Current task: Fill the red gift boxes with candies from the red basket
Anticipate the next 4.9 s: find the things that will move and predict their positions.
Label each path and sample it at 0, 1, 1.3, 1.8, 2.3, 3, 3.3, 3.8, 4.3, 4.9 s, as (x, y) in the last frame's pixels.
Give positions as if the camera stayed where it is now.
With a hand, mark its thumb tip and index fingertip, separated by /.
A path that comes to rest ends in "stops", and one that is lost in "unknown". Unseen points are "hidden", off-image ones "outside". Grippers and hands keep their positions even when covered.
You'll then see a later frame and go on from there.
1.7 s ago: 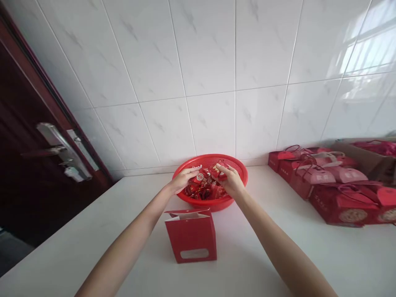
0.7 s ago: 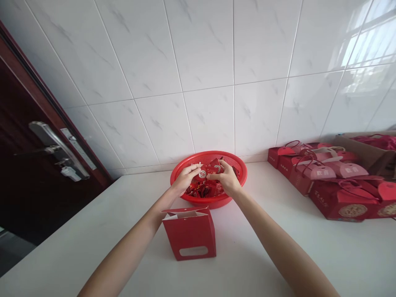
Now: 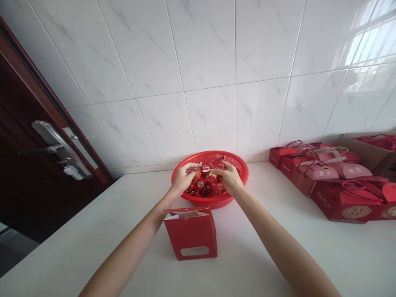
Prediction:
handful of red candy packets: (216, 171) (215, 171) (212, 173) (217, 170) (218, 169) (214, 177) (208, 189) (205, 219) (210, 205) (205, 191)
small red and orange candy: hidden hidden hidden hidden (194, 174) (169, 197) (171, 218) (173, 211) (191, 205) hidden
left hand: (198, 172)/(200, 168) (201, 173)/(201, 170) (203, 175)/(203, 171) (197, 188)/(196, 185) (201, 178)/(197, 178) (171, 209)/(171, 193) (172, 229)/(177, 225) (178, 216)/(188, 211) (188, 210)/(198, 203) (187, 211)/(194, 195)
right hand: (210, 170)/(215, 165) (210, 163)/(215, 166) (205, 170)/(210, 167) (215, 162)/(220, 163) (215, 161)/(220, 164) (212, 167)/(215, 170) (206, 185)/(206, 181) (197, 229)/(200, 221) (204, 203)/(202, 198) (202, 188)/(202, 185)

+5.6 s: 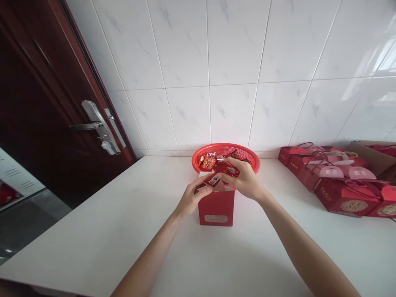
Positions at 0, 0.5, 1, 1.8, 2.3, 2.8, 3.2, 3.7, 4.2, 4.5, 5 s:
red gift box with oval window: (217, 205) (217, 201) (225, 200) (226, 200) (226, 200) (225, 200) (225, 200) (223, 198) (205, 191) (209, 199) (216, 178)
handful of red candy packets: (223, 172) (230, 168) (227, 175) hidden hidden hidden hidden hidden hidden hidden hidden
left hand: (213, 186)/(215, 173) (213, 183)/(215, 173) (223, 182)/(227, 175) (222, 183)/(226, 171) (222, 182)/(226, 173) (223, 183)/(226, 172) (223, 182)/(226, 172) (216, 177)/(219, 172) (192, 170)/(194, 167) (196, 173)/(198, 168) (185, 172)/(186, 165)
right hand: (217, 173)/(217, 171) (220, 164)/(229, 168) (218, 179)/(220, 176) (220, 173)/(225, 173) (224, 169)/(226, 170) (227, 183)/(222, 186) (225, 182)/(219, 187) (228, 174)/(224, 172) (217, 186)/(214, 171) (216, 187)/(216, 191) (227, 168)/(219, 164)

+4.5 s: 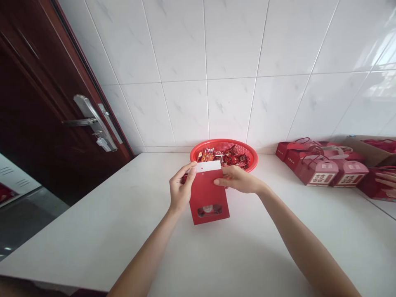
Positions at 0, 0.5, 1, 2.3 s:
red gift box with oval window: (208, 194) (214, 173) (214, 183) (214, 193)
left hand: (195, 168)/(196, 163) (183, 167)/(185, 161) (196, 172)/(198, 165) (206, 181)/(204, 179)
right hand: (214, 182)/(214, 185) (225, 163)/(217, 159) (224, 172)/(217, 171) (222, 173)/(219, 176)

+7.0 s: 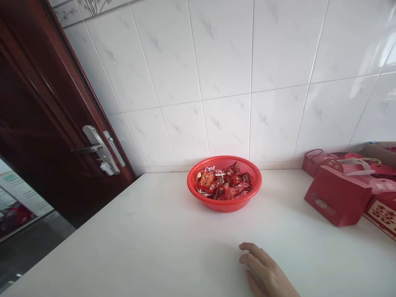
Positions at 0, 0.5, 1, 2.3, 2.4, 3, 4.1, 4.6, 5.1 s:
red gift box with rounded flaps and gold emblem: hidden (195, 251) (233, 229) (217, 243) (216, 244) (219, 248) (217, 233) stops
right hand: (252, 270)/(240, 266) (241, 290)/(235, 238) (247, 240)/(249, 217) (228, 243)/(226, 254) (225, 249)/(224, 260) (231, 243)/(231, 234) (233, 170)/(235, 175) (228, 170)/(228, 172) (231, 169)/(232, 167)

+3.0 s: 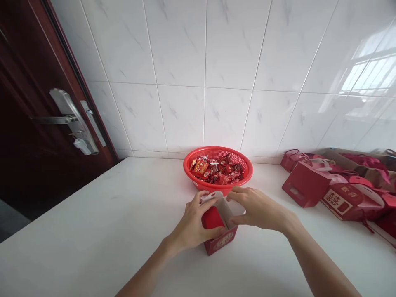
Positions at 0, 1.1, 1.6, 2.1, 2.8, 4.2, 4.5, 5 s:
red gift box with rounded flaps and gold emblem: (218, 224) (220, 210) stops
handful of red and white wrapped candies: hidden hidden (224, 158) (226, 158) (231, 157) stops
left hand: (224, 229)/(221, 199) (209, 178)/(211, 182) (211, 160)/(210, 159) (220, 159)/(218, 154) (216, 165)/(218, 166) (206, 153)/(210, 153) (207, 168)/(211, 167) (215, 150)/(214, 152)
right hand: (229, 219)/(230, 212) (235, 158)/(235, 163) (225, 159)/(224, 161) (227, 159)/(227, 157) (232, 153)/(234, 156) stops

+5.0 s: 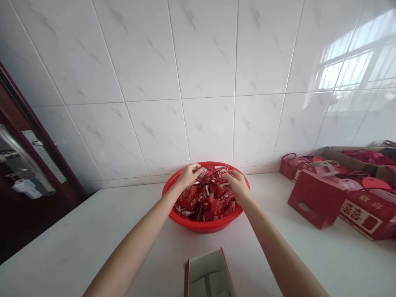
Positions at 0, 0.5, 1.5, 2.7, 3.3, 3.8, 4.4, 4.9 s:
left hand: (203, 169)/(203, 171) (215, 165)/(216, 169) (215, 181)/(219, 173) (214, 182)/(218, 175) (212, 178)/(218, 172) (213, 179)/(216, 164) (205, 176)/(211, 174) (207, 197)/(205, 195)

